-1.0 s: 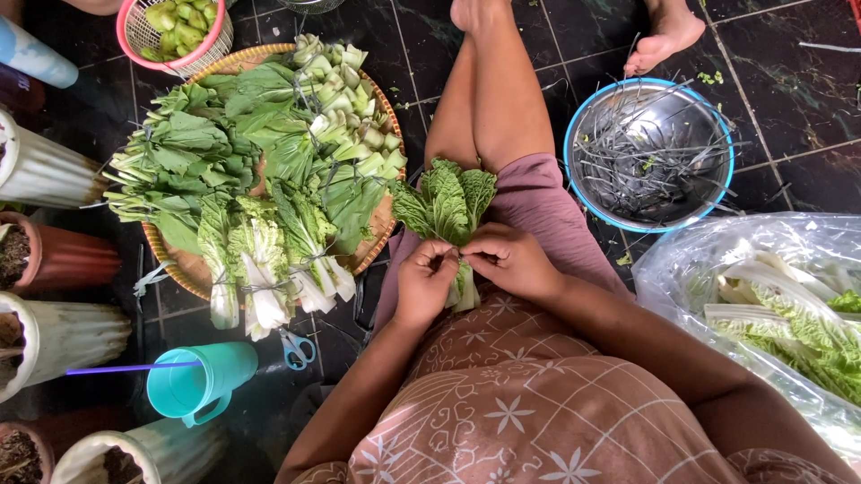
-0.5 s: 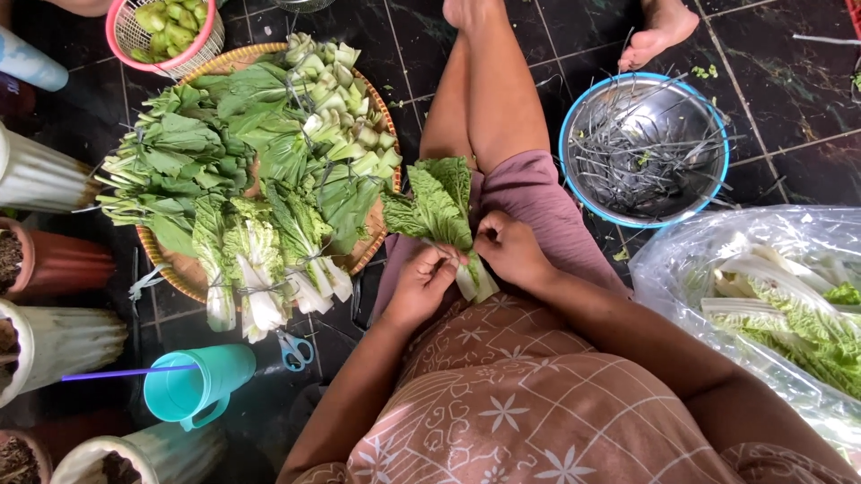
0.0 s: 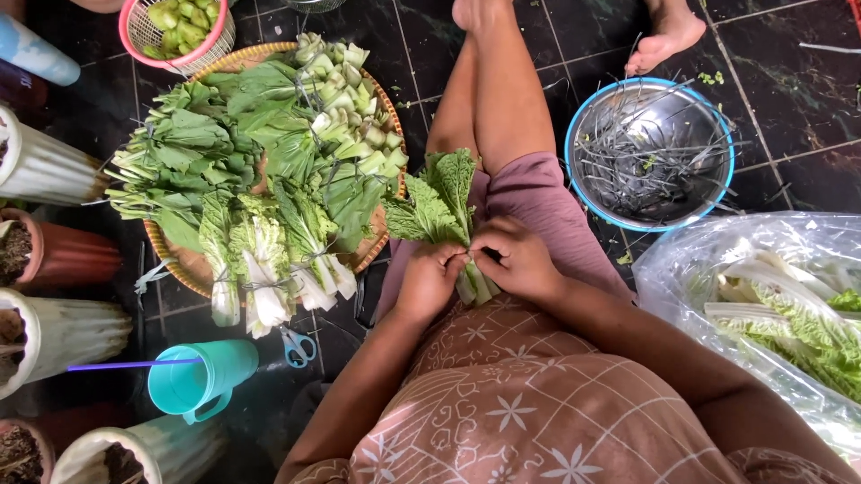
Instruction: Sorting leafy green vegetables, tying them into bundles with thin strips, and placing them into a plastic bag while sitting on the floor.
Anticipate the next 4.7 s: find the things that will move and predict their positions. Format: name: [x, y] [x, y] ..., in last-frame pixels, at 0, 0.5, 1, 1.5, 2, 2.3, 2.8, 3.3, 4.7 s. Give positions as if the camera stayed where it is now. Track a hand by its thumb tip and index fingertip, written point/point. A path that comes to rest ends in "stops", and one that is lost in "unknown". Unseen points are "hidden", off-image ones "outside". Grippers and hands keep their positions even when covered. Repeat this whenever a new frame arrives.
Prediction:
bundle of napa cabbage leaves with a thin tie: [445, 223] [445, 223] [442, 217] [440, 218] [443, 221] [443, 221] [447, 221] [443, 220] [359, 228]
left hand: [468, 256]/[466, 252] [465, 250]/[466, 250] [454, 247]/[458, 248] [459, 259]/[455, 238] [456, 252]/[442, 230] [450, 252]/[439, 229] [448, 256]/[440, 234] [466, 252]/[438, 235] [481, 260]/[470, 221]
right hand: [472, 253]/[472, 248] [469, 250]/[477, 250] [465, 263]/[473, 265] [467, 251]/[468, 251] [465, 255]/[473, 254] [462, 254]/[461, 252] [480, 250]/[482, 251] [478, 261]/[466, 245] [737, 212]/[741, 219]

